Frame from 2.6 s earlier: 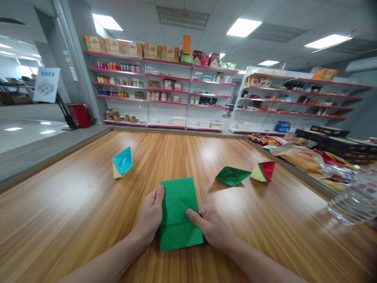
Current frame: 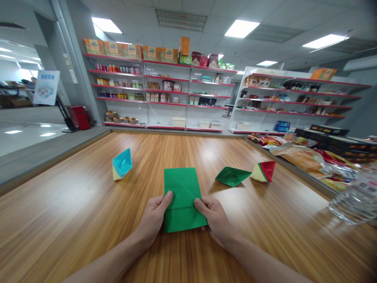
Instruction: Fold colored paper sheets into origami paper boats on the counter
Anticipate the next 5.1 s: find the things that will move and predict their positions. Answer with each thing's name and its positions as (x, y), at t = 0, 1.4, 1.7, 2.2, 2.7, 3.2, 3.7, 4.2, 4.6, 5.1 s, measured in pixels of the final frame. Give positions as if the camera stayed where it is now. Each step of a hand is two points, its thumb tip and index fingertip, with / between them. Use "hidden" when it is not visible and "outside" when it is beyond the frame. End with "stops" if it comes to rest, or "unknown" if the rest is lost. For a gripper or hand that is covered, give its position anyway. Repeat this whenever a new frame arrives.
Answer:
green paper sheet: (183, 200) (186, 216) (184, 219) (184, 217) (188, 196) (188, 192) (186, 193) (184, 200) (180, 205) (184, 198)
left hand: (173, 194)/(183, 200) (177, 194)/(183, 192) (182, 203)/(186, 195) (180, 198)/(182, 194) (185, 209)/(184, 204) (183, 205)/(179, 200) (179, 205)/(178, 189) (175, 196)/(175, 195) (174, 197)/(174, 196) (173, 207)/(183, 197)
right hand: (195, 200)/(194, 213) (194, 208)/(190, 201) (197, 207)/(189, 202) (197, 214)/(185, 219) (198, 201)/(194, 198) (197, 202)/(193, 197) (195, 207)/(189, 197) (192, 217)/(186, 208) (188, 225)/(182, 210) (186, 218)/(183, 207)

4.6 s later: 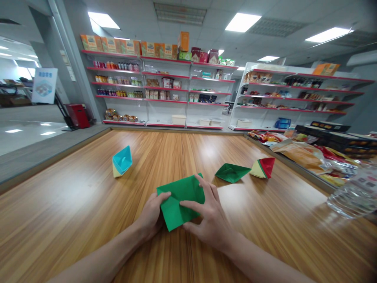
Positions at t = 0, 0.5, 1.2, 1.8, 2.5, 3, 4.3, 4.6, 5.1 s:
green paper sheet: (180, 200) (184, 194) (188, 195) (186, 198) (183, 197) (184, 197) (187, 194) (179, 192) (179, 195)
left hand: (173, 193)/(174, 192) (172, 202)/(182, 193) (179, 199)/(182, 195) (180, 198)/(183, 195) (166, 183)/(173, 196) (169, 185)/(173, 192) (169, 183)/(175, 187) (169, 181)/(175, 183) (166, 181)/(173, 183)
right hand: (187, 220)/(182, 205) (185, 213)/(182, 202) (190, 206)/(193, 220) (189, 204)/(195, 214) (186, 206)/(193, 204) (188, 206)/(190, 208) (191, 202)/(186, 203) (194, 201)/(185, 191) (192, 207)/(183, 194)

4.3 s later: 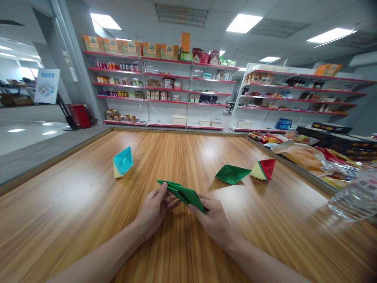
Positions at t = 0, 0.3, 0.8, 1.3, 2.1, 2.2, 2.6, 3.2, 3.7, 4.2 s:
green paper sheet: (186, 196) (179, 195) (179, 197) (177, 198) (169, 236) (173, 242) (177, 256) (183, 269) (181, 262) (181, 278)
left hand: (169, 185)/(174, 189) (169, 183)/(174, 185) (166, 183)/(173, 185) (165, 181)/(174, 184) (170, 195)/(177, 196) (173, 198)/(178, 202) (182, 204)/(182, 216) (189, 230)/(189, 231) (186, 244)/(186, 242) (184, 265)/(188, 257)
right hand: (191, 205)/(185, 205) (193, 203)/(184, 193) (191, 209)/(182, 196) (193, 212)/(182, 195) (175, 243)/(166, 218) (176, 232)/(169, 222) (179, 222)/(182, 217) (184, 230)/(184, 218) (183, 228)/(190, 221) (183, 225)/(193, 228)

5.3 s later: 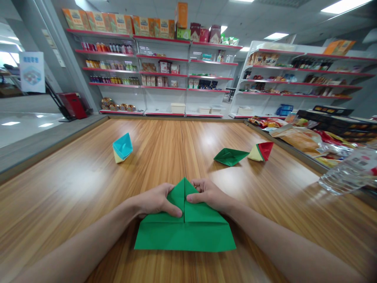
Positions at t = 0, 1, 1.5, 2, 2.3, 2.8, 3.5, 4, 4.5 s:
green paper sheet: (184, 222) (179, 202) (182, 203) (187, 214) (185, 211) (186, 215) (180, 200) (178, 184) (180, 187)
left hand: (183, 218)/(193, 202) (176, 180)/(170, 190) (176, 180)/(167, 186) (180, 177)/(177, 196) (178, 180)/(176, 191) (183, 205)/(193, 193) (177, 194)/(186, 184) (170, 178)/(173, 174) (174, 186)/(178, 181)
right hand: (189, 201)/(187, 195) (186, 190)/(186, 193) (191, 180)/(195, 189) (191, 177)/(194, 194) (190, 180)/(193, 192) (190, 188)/(191, 185) (190, 192)/(186, 190) (194, 194)/(183, 188) (194, 186)/(191, 177)

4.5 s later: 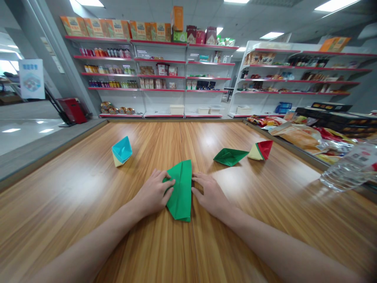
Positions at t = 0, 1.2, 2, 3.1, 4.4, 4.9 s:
green paper sheet: (180, 189) (180, 189) (178, 198) (178, 200) (180, 190) (178, 193)
left hand: (174, 188)/(178, 183) (176, 194)/(179, 185) (164, 194)/(182, 196) (163, 194)/(181, 200) (181, 208)/(183, 193) (177, 196)/(179, 195)
right hand: (193, 188)/(190, 179) (194, 186)/(187, 178) (205, 184)/(199, 190) (188, 195)/(185, 194) (183, 201)/(184, 193) (186, 189)/(192, 195)

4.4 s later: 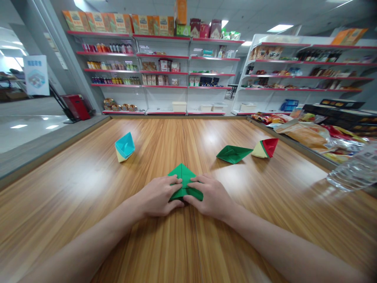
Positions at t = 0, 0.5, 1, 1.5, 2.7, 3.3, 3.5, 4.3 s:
green paper sheet: (183, 186) (181, 188) (174, 198) (169, 202) (171, 200) (175, 198) stops
left hand: (184, 204)/(186, 189) (180, 192)/(182, 191) (179, 191)/(181, 190) (177, 189)/(172, 197) (168, 194)/(184, 186) (163, 206)/(184, 181) (162, 209)/(186, 184) (160, 211)/(183, 182)
right hand: (186, 196)/(187, 189) (190, 185)/(195, 191) (192, 184)/(191, 187) (193, 186)/(187, 180) (187, 198)/(179, 185) (178, 239)/(167, 236) (185, 206)/(175, 205) (191, 194)/(182, 186)

